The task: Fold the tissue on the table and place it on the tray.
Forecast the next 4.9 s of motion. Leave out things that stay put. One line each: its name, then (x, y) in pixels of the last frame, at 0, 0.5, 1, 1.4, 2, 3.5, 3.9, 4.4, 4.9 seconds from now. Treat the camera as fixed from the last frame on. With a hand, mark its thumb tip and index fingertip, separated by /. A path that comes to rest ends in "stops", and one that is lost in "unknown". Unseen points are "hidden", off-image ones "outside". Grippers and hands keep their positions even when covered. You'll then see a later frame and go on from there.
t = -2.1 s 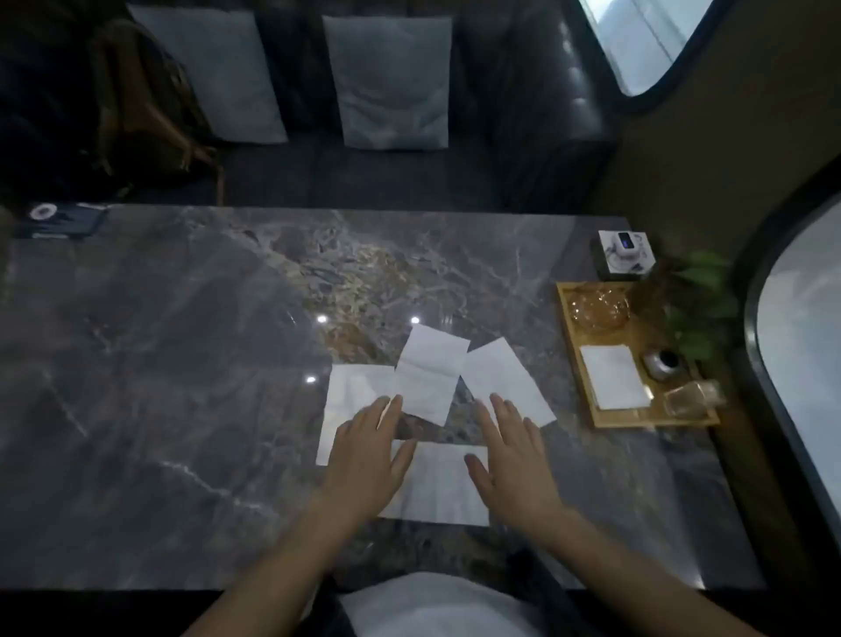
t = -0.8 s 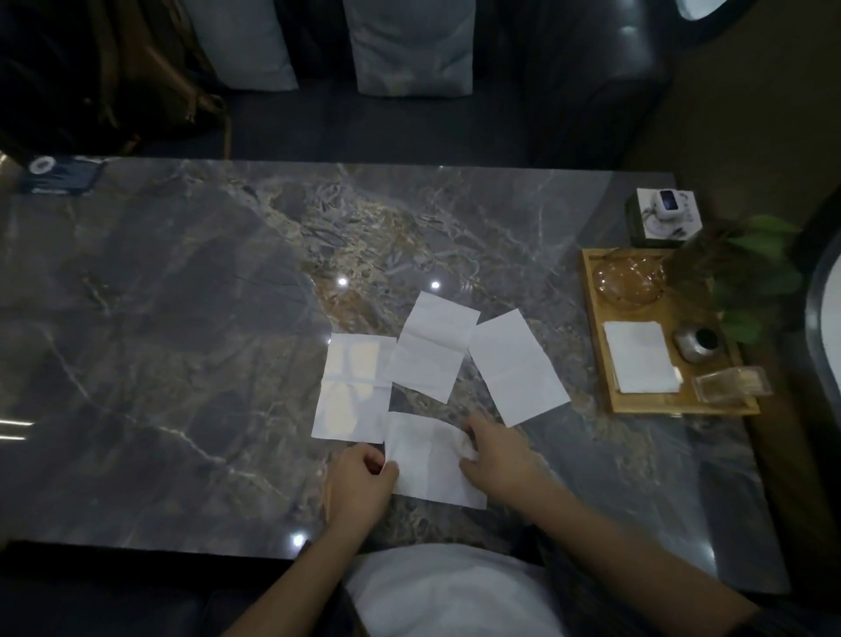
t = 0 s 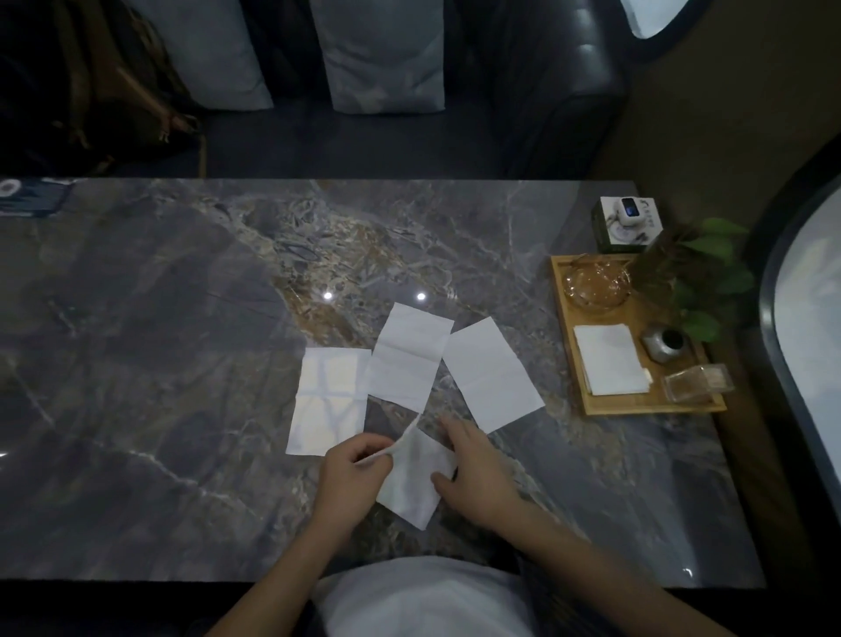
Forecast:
white paper tissue: (414, 470) (415, 454) (419, 455) (426, 457) (419, 466) (472, 413) (517, 386) (577, 371) (616, 353)
left hand: (385, 458)/(400, 453) (394, 435)/(399, 425) (400, 437)/(403, 426) (404, 454)/(408, 435) (396, 433)/(405, 437) (439, 406)/(442, 403) (483, 368)/(482, 368) (543, 343)/(544, 343) (585, 324)/(578, 323)
right hand: (434, 472)/(435, 426) (422, 446)/(416, 431) (437, 441)/(427, 426) (450, 439)/(434, 425) (467, 456)/(433, 459) (505, 411)/(503, 433) (560, 399)/(549, 417) (617, 394)/(610, 412) (655, 375)/(653, 383)

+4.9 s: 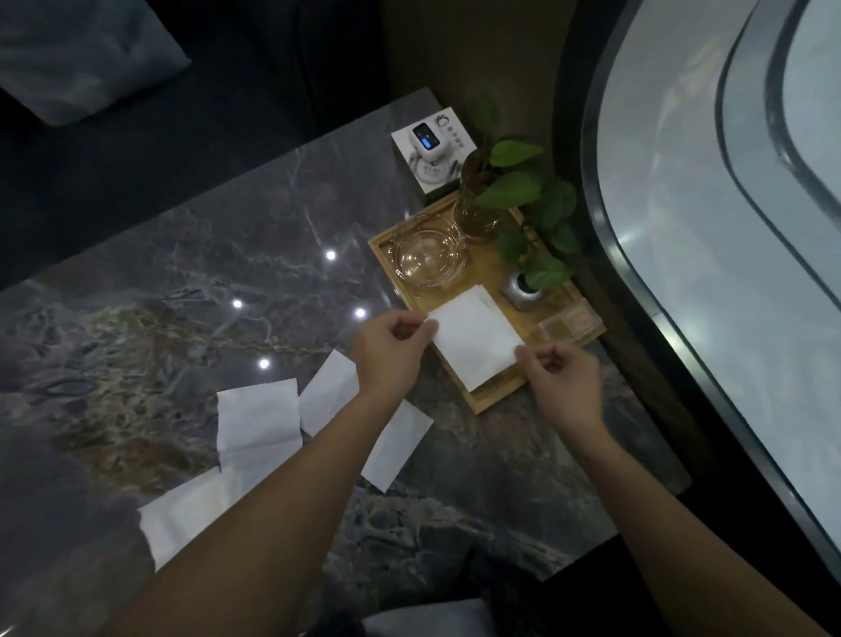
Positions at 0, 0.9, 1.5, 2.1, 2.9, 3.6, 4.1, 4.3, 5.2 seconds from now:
white paper tissue: (388, 436) (388, 436) (388, 436) (352, 417) (353, 421) (367, 462) (360, 458) (358, 459) (374, 490)
left hand: (431, 319)/(425, 318) (441, 317)/(431, 322) (389, 394)/(376, 373) (353, 477)/(342, 448) (356, 480)/(348, 450) (345, 454)/(348, 445) (335, 464)/(334, 449) stops
right hand: (522, 346)/(522, 358) (516, 345)/(526, 363) (440, 393)/(451, 366) (389, 440)/(390, 398) (383, 425)/(387, 394) (383, 463)/(382, 426) (377, 449)/(375, 436) (383, 452)/(380, 444) (409, 451)/(402, 462)

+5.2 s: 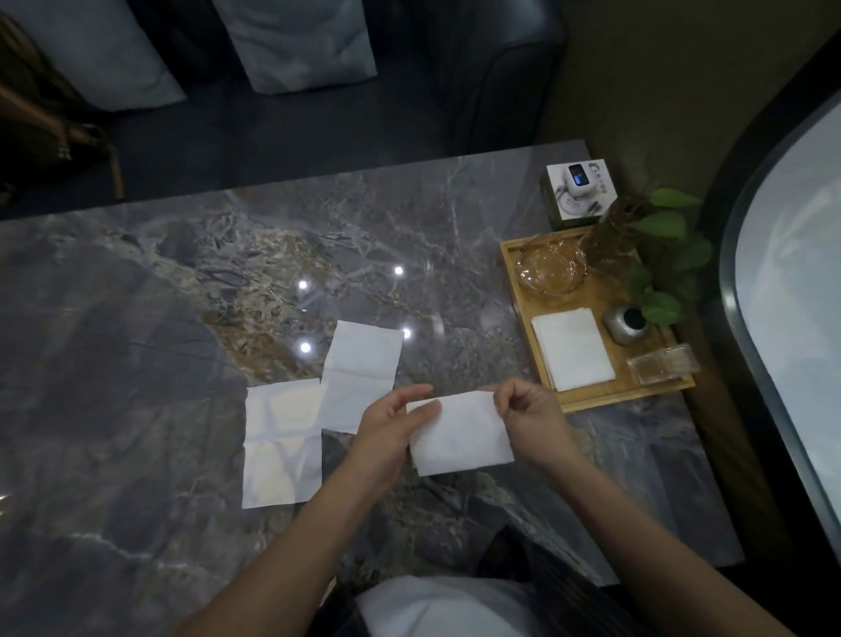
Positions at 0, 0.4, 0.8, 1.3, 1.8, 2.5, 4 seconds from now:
white paper tissue: (461, 432) (460, 427) (459, 417) (474, 414) (496, 398) (573, 356) (573, 342)
left hand: (436, 402)/(434, 393) (444, 399)/(436, 382) (443, 387)/(434, 373) (461, 402)/(457, 387) (468, 382)/(468, 381) (539, 331)/(535, 334) (542, 326)/(532, 327)
right hand: (497, 414)/(498, 415) (477, 386)/(471, 392) (481, 394)/(482, 397) (483, 389)/(485, 386) (518, 374)/(517, 380) (599, 359)/(600, 369) (596, 353)/(607, 347)

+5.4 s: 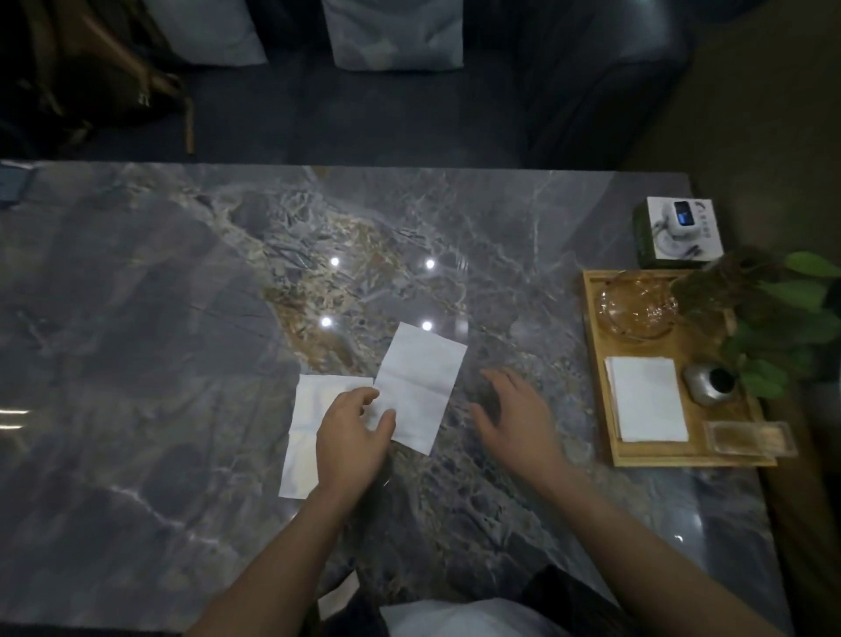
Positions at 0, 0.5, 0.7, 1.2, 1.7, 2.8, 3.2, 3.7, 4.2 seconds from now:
white paper tissue: (418, 386) (415, 389) (414, 391) (445, 397) (465, 421) (488, 444) (560, 425) (634, 430) (660, 403)
left hand: (391, 408)/(376, 390) (395, 410)/(371, 405) (392, 411)/(379, 421) (412, 423)/(405, 394) (383, 382)/(463, 401) (510, 413)/(492, 391) (557, 377)/(560, 380) (615, 394)/(620, 392) (636, 362)/(633, 357)
right hand: (474, 404)/(484, 371) (439, 372)/(455, 349) (443, 369)/(452, 365) (475, 369)/(479, 336) (503, 407)/(506, 348) (515, 446)/(517, 451) (592, 431)/(583, 439) (666, 440)/(655, 432) (682, 428)/(664, 441)

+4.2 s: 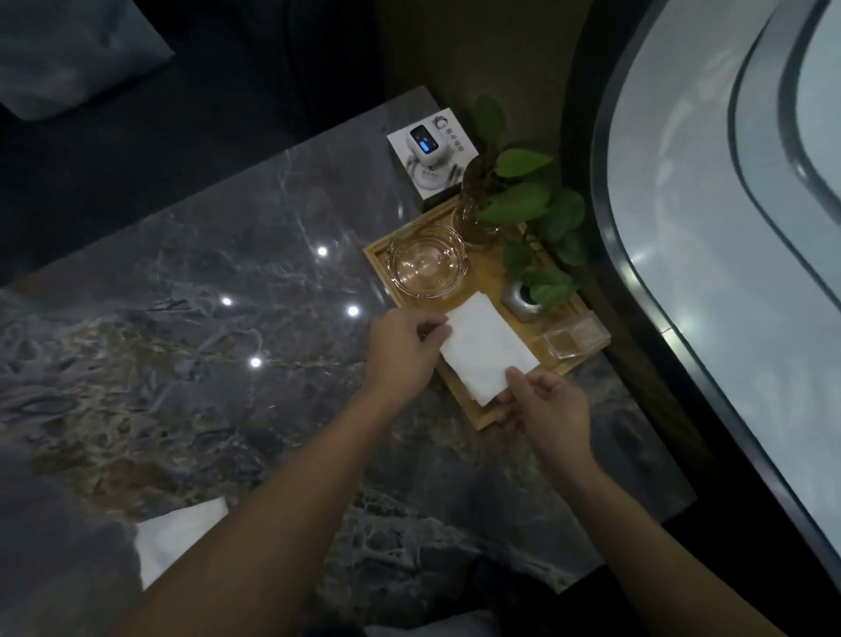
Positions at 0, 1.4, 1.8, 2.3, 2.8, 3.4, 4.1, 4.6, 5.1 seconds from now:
white paper tissue: (177, 537) (177, 537) (177, 537) (224, 548) (228, 545) (241, 539) (287, 531) (304, 545) (277, 574)
left hand: (444, 324)/(444, 317) (298, 466)/(303, 463) (216, 564)/(226, 561) outside/(141, 634) (180, 636)/outside outside outside/(128, 611) outside outside
right hand: (510, 367)/(502, 388) (377, 444)/(370, 454) (305, 504)/(295, 516) (224, 562)/(215, 535) (203, 545)/(204, 516) (214, 575)/(224, 578) (245, 611)/(221, 579) (272, 585)/(251, 558) outside

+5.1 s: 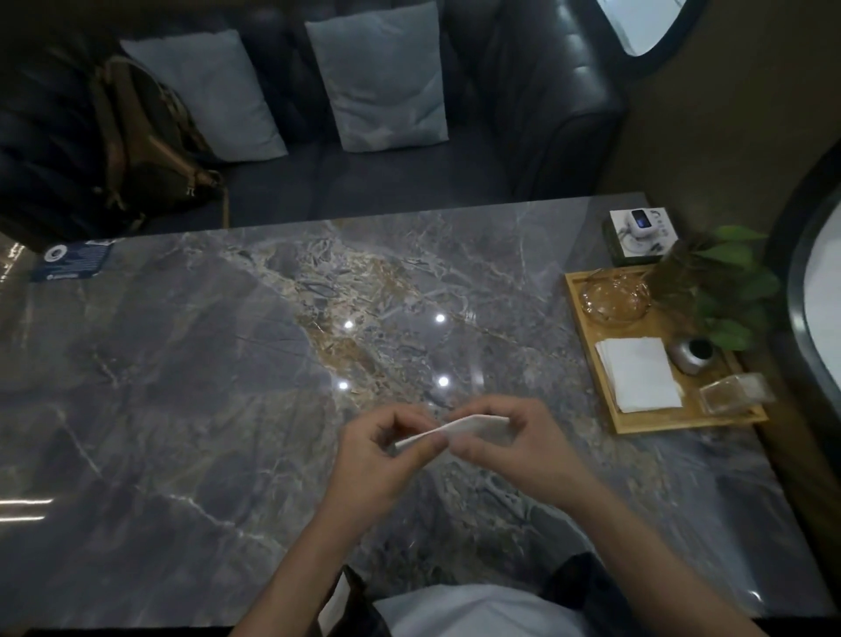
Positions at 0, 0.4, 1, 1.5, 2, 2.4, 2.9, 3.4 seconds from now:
white paper tissue: (457, 428) (463, 450) (482, 429) (501, 418) (549, 401) (586, 394) (623, 389) (642, 370)
left hand: (448, 433)/(435, 433) (427, 400)/(436, 420) (465, 438)/(459, 423) (484, 420)/(484, 411) (513, 387)/(513, 387) (550, 364)/(550, 367) (588, 353)/(592, 354) (618, 332)/(615, 333)
right hand: (448, 441)/(447, 423) (495, 385)/(472, 429) (538, 373)/(499, 401) (554, 394)/(548, 422) (601, 396)/(597, 405) (638, 397)/(643, 417) (665, 403)/(666, 412) (684, 392)/(687, 397)

